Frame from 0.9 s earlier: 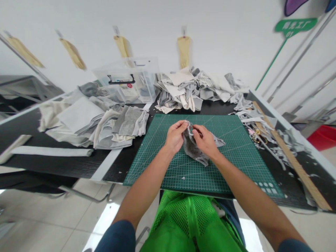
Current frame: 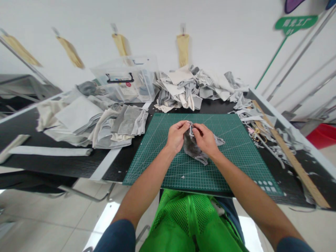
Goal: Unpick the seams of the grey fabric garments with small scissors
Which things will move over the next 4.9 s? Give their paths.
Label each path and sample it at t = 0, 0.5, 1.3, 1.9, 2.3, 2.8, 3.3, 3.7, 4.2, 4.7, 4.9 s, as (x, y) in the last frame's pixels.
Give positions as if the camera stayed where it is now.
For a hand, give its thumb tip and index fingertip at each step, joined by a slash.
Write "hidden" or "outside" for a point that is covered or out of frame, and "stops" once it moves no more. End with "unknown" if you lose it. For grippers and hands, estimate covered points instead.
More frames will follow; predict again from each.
heather grey fabric piece: (195, 148) (195, 147) (195, 147) (195, 147) (194, 148) (195, 147) (194, 148) (195, 147) (196, 147) (196, 146) (204, 147)
small dark scissors: (198, 130) (198, 129) (198, 129) (199, 127) (199, 129) (199, 129) (199, 129) (199, 129) (202, 126) (201, 131) (211, 126)
right hand: (194, 130)/(191, 126) (194, 129)/(191, 126) (194, 130)/(191, 128) (196, 129)/(193, 127) (194, 130)/(193, 127) (195, 129)/(193, 126) (195, 129)/(193, 128) (195, 129)/(193, 128) (199, 127)/(197, 125) (192, 132)/(194, 133) (203, 122)/(201, 127)

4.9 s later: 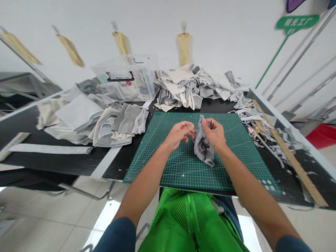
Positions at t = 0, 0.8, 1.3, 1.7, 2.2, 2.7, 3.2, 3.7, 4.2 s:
heather grey fabric piece: (204, 146) (200, 138) (199, 136) (199, 137) (192, 139) (190, 132) (192, 131) (196, 135) (195, 139)
small dark scissors: (211, 125) (224, 121) (223, 121) (214, 128) (205, 135) (211, 127) (211, 130) (216, 132) (212, 132)
left hand: (195, 127)/(195, 128) (191, 133)/(185, 132) (188, 131)/(187, 124) (184, 134)/(190, 122) (178, 133)/(177, 124) (178, 127)/(177, 121) (182, 142)/(186, 143) (188, 138)/(191, 138) (182, 143)/(186, 146)
right hand: (203, 121)/(202, 126) (216, 116)/(215, 120) (216, 117)/(216, 119) unknown

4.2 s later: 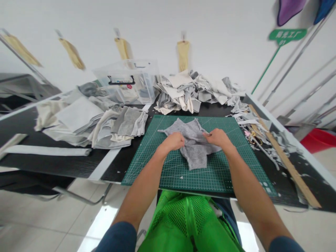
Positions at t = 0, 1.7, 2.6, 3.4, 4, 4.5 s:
heather grey fabric piece: (193, 141) (195, 131) (186, 129) (155, 121) (130, 121) (132, 122)
small dark scissors: (209, 134) (226, 121) (200, 129) (166, 123) (144, 126) (173, 121)
left hand: (181, 145)/(185, 148) (168, 120)/(167, 123) (182, 129)/(180, 121) (149, 129)/(142, 118) (133, 131)/(130, 127) (159, 128)/(158, 123)
right hand: (203, 135)/(208, 140) (218, 120)/(219, 124) (195, 131)/(195, 127) (160, 126)/(165, 123) (144, 130)/(143, 128) (173, 122)/(171, 122)

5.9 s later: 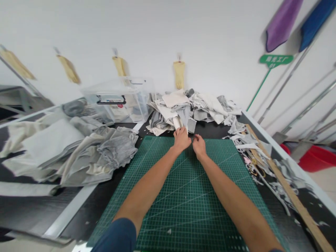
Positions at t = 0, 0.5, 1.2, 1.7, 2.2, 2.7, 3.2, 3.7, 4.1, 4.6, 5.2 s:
light grey fabric piece: (184, 119) (188, 137) (194, 155) (194, 158) (191, 156) (189, 187) (188, 190) (188, 189) (188, 189) (187, 188) (182, 187)
small dark scissors: (195, 139) (198, 147) (203, 164) (213, 159) (196, 170) (199, 175) (207, 169) (207, 169) (207, 170) (202, 170) (197, 168)
left hand: (188, 138)/(188, 131) (192, 164)/(199, 163) (182, 163)/(182, 156) (176, 160)/(181, 155) (187, 162)/(184, 164) (190, 167)/(183, 165) (189, 167)/(185, 165) (189, 170)/(181, 165) (190, 171)/(185, 161) (189, 167)/(187, 164) (188, 165)/(186, 163)

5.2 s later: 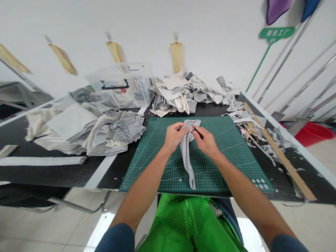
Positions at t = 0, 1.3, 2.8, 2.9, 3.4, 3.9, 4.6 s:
light grey fabric piece: (186, 147) (186, 148) (194, 128) (193, 128) (189, 139) (196, 139) (193, 133)
small dark scissors: (198, 132) (197, 132) (214, 128) (213, 128) (208, 129) stops
left hand: (191, 129)/(189, 129) (193, 132)/(191, 130) (204, 153)/(204, 129) (202, 145)/(205, 133) (185, 131)/(183, 139) (185, 124)/(189, 130) (191, 130)/(188, 129)
right hand: (194, 133)/(190, 127) (194, 133)/(190, 129) (206, 125)/(211, 121) (205, 126)/(209, 121) (199, 129)/(201, 121) (201, 128)/(203, 129) (202, 126)/(205, 128)

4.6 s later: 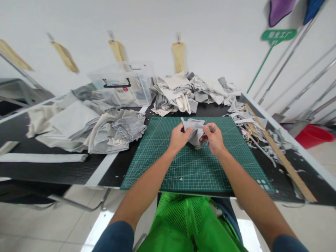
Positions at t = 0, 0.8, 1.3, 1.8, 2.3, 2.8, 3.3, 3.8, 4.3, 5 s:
light grey fabric piece: (195, 132) (198, 144) (197, 142) (200, 140) (201, 149) (207, 137) (196, 142) (193, 142) stops
small dark scissors: (211, 130) (204, 132) (207, 131) (220, 127) (202, 134) (224, 126) (198, 133) (203, 133) (200, 133) (204, 135)
left hand: (193, 129)/(190, 129) (193, 126)/(192, 134) (194, 127)/(188, 136) (186, 138)/(188, 139) (191, 136)/(193, 135) (178, 131)/(179, 128) (189, 127)/(188, 134) (190, 134)/(192, 129) (194, 130)/(192, 130) (193, 129)/(193, 130)
right hand: (204, 126)/(206, 128) (196, 132)/(195, 133) (200, 128)/(198, 131) (212, 123)/(212, 124) (195, 135)/(195, 133) (218, 124)/(217, 124) (192, 137)/(191, 129) (196, 132)/(195, 132) (193, 134)/(193, 133) (198, 130)/(199, 138)

